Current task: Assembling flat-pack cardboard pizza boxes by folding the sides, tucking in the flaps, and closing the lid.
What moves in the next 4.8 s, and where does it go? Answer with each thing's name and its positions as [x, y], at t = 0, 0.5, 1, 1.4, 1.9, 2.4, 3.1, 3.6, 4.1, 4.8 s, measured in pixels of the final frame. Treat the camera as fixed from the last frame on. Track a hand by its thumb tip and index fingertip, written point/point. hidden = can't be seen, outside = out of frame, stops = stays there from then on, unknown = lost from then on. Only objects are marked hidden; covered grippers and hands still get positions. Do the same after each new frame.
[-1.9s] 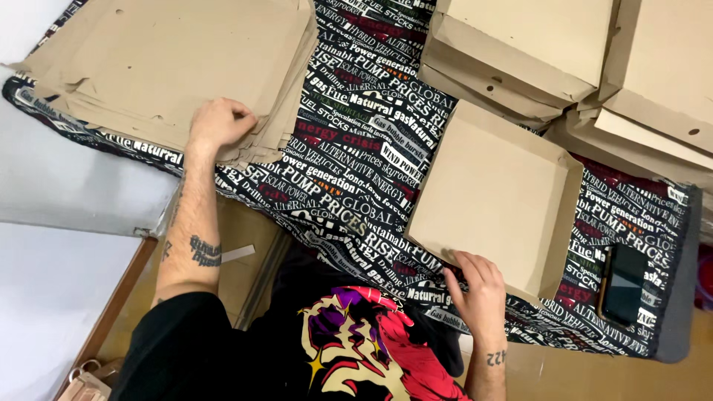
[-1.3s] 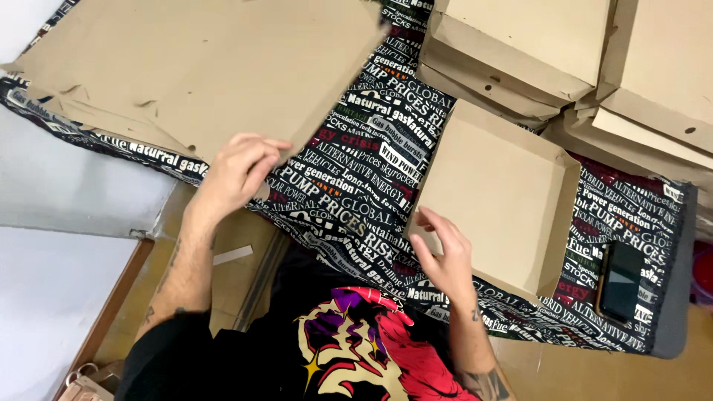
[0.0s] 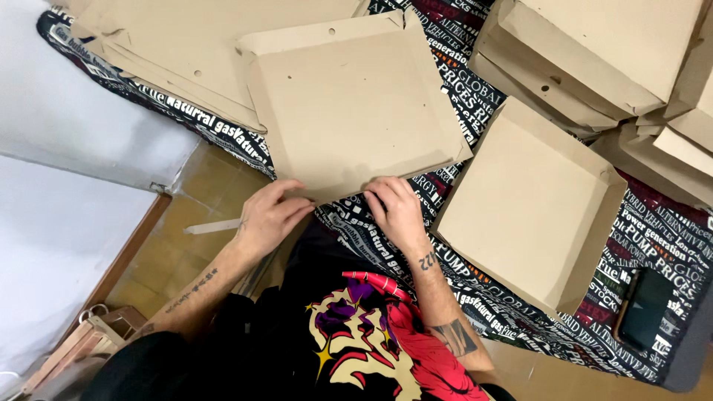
cardboard pizza box half with vent holes: [351, 109] [362, 107] [387, 132] [432, 193] [436, 198] [426, 197] [411, 123] [409, 111] [410, 105] [414, 103]
left hand: [312, 205]/[305, 204] [313, 199]/[307, 190] [265, 183]/[266, 179] [283, 214]/[288, 215] [285, 215]/[293, 216] [289, 216]/[294, 218] [393, 220]/[397, 224] [284, 112]/[300, 105] [296, 91]/[298, 92] [304, 111]/[310, 106]
right hand: [365, 191]/[364, 190] [358, 196]/[354, 192] [548, 196]/[559, 179] [577, 205]/[568, 188] [587, 204]/[569, 182] [566, 194]/[553, 176] [443, 229]/[474, 194] [397, 233]/[418, 204] [397, 208]/[395, 205] [416, 226]/[426, 206]

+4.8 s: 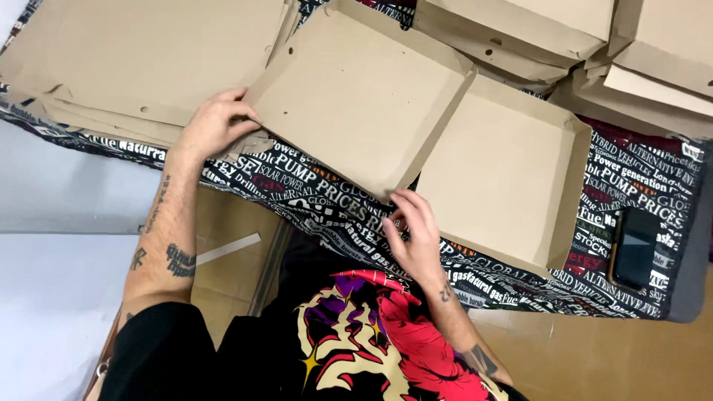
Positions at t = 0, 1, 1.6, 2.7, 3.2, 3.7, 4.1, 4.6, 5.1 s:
folded cardboard pizza box half: [504, 176] [527, 192] [565, 184] [465, 147] [467, 156] [470, 161] [457, 165] [463, 156] [460, 159]
cardboard pizza box half with vent holes: [362, 95] [344, 128] [387, 123] hidden hidden hidden hidden hidden hidden
left hand: [255, 127]/[260, 121] [211, 166]/[220, 167] [291, 177]/[293, 172] [369, 205]/[366, 170] [359, 221]/[359, 173] [384, 226]/[394, 185] [414, 79]/[402, 64] [442, 61]/[426, 58] [447, 67]/[429, 60]
right hand: [387, 217]/[391, 195] [528, 275]/[527, 281] [568, 283]/[567, 267] [413, 217]/[420, 188] [407, 226]/[406, 194] [533, 237]/[576, 226] [529, 230]/[546, 219] [543, 228]/[555, 215] [540, 227]/[545, 214]

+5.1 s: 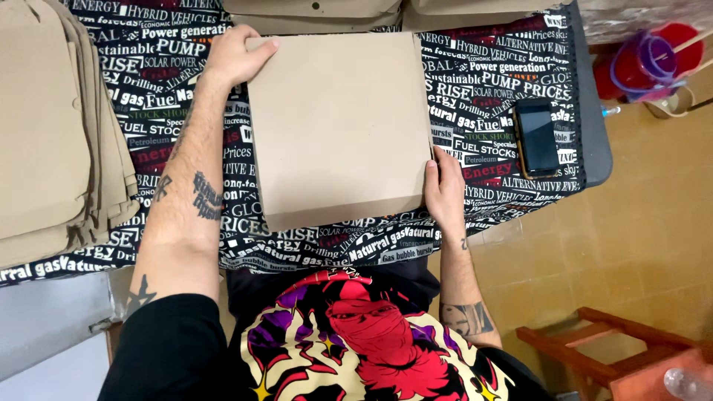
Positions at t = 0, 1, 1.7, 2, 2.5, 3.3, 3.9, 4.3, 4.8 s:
folded cardboard pizza box half: [340, 128] [347, 130] [342, 126] [339, 126] [336, 122] [347, 143] outside outside outside
left hand: [276, 40]/[260, 40] [338, 205]/[330, 145] [335, 212]/[320, 171] [324, 216]/[311, 179] [318, 211]/[303, 176] [315, 238]/[295, 207] [256, 60]/[223, 6] outside outside
right hand: [433, 163]/[436, 147] [435, 209]/[442, 169] [435, 193]/[440, 172] [435, 196]/[437, 174] [426, 197]/[438, 169] [445, 195]/[449, 177] outside [393, 83]/[397, 64] [377, 148]/[374, 134]

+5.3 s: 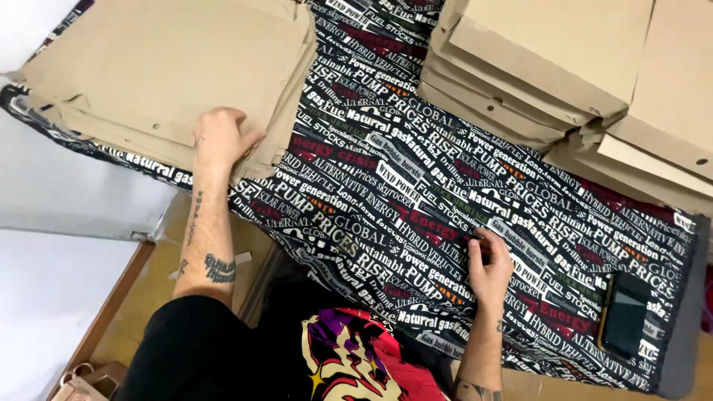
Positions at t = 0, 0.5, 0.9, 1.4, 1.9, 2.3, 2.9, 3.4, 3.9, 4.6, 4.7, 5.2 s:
cardboard pizza box half with thumb notch: [173, 65] [163, 66] [241, 116] [374, 224] [481, 235] [481, 217] [488, 217] [490, 219] [480, 222] [482, 225] stops
left hand: [258, 133]/[244, 118] [249, 126]/[245, 125] [307, 190]/[309, 191] [417, 339]/[413, 330] [371, 300]/[376, 280] [390, 269]/[386, 264] [392, 275]/[395, 272] [399, 278]/[393, 271] [378, 149]/[392, 116] [403, 145]/[401, 133] [402, 146]/[401, 136] [408, 146]/[417, 140]
right hand: [475, 243]/[478, 231] [475, 241]/[478, 231] [474, 242]/[480, 229] [435, 308]/[432, 299] [447, 303]/[453, 304] [434, 289]/[438, 289] [435, 287]/[435, 286] [434, 289]/[432, 287] [433, 304]/[441, 301] [449, 306]/[455, 307] stops

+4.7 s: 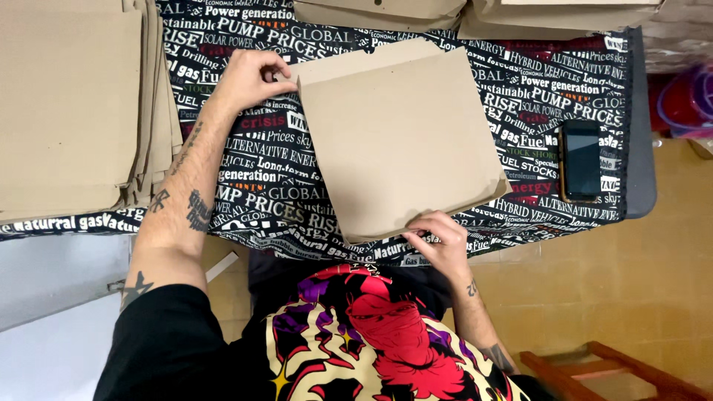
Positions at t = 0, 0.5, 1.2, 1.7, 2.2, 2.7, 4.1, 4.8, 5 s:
cardboard pizza box half with thumb notch: [399, 139] [402, 139] [403, 144] [402, 116] [392, 126] [404, 149] [381, 114] [394, 119] [395, 117]
left hand: [296, 89]/[289, 78] [300, 86]/[307, 75] [303, 92]/[308, 76] [353, 166]/[354, 139] [348, 212]/[352, 211] [319, 180]/[323, 178] [315, 197]/[315, 193] [320, 197]/[321, 196] [316, 196]/[306, 178]
right hand: [403, 232]/[409, 228] [400, 233]/[406, 228] [396, 229]/[401, 224] [397, 228]/[390, 216] [474, 210]/[470, 197] [431, 245]/[428, 243] [387, 213]/[388, 198] [430, 210]/[432, 202] [435, 206]/[437, 201]

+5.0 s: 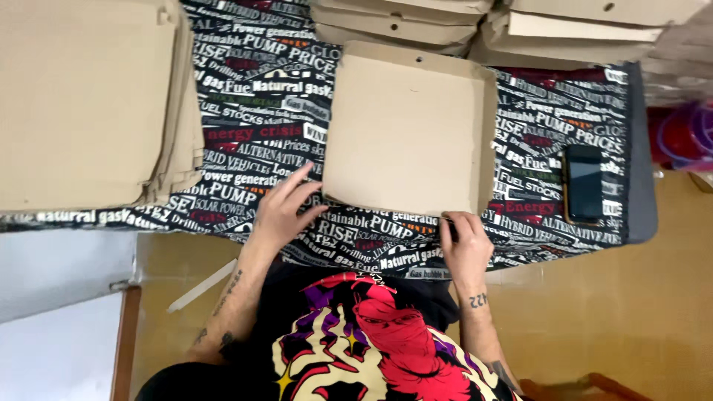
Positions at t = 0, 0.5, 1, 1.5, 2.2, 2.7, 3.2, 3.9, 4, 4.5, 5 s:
cardboard pizza box half with thumb notch: [410, 131] [427, 147] [427, 147] [427, 147] [427, 147] [427, 147] [427, 147] [427, 147] [427, 147] [427, 147] hidden
cardboard pizza box blank with small holes: [72, 95] [8, 127] [103, 167] [150, 159] [135, 152] [172, 138] [206, 126] [237, 116] [243, 118] [318, 125] [500, 148]
left hand: [330, 203]/[322, 185] [141, 163]/[140, 166] [236, 203]/[239, 203] [256, 282]/[219, 242] [224, 236]/[215, 226] [132, 220]/[92, 189] [126, 185]/[106, 151] [150, 195]/[133, 160] [138, 188]/[137, 162] [204, 195]/[187, 149] [314, 197]/[333, 138]
right hand: [444, 220]/[446, 214] [477, 232]/[480, 215] [340, 227]/[331, 203] [274, 205]/[271, 192] [234, 223]/[240, 207] [287, 183]/[280, 184] [312, 189]/[299, 173] [347, 183]/[376, 140] [354, 181]/[379, 146] [443, 191]/[422, 171] [559, 249]/[537, 223]

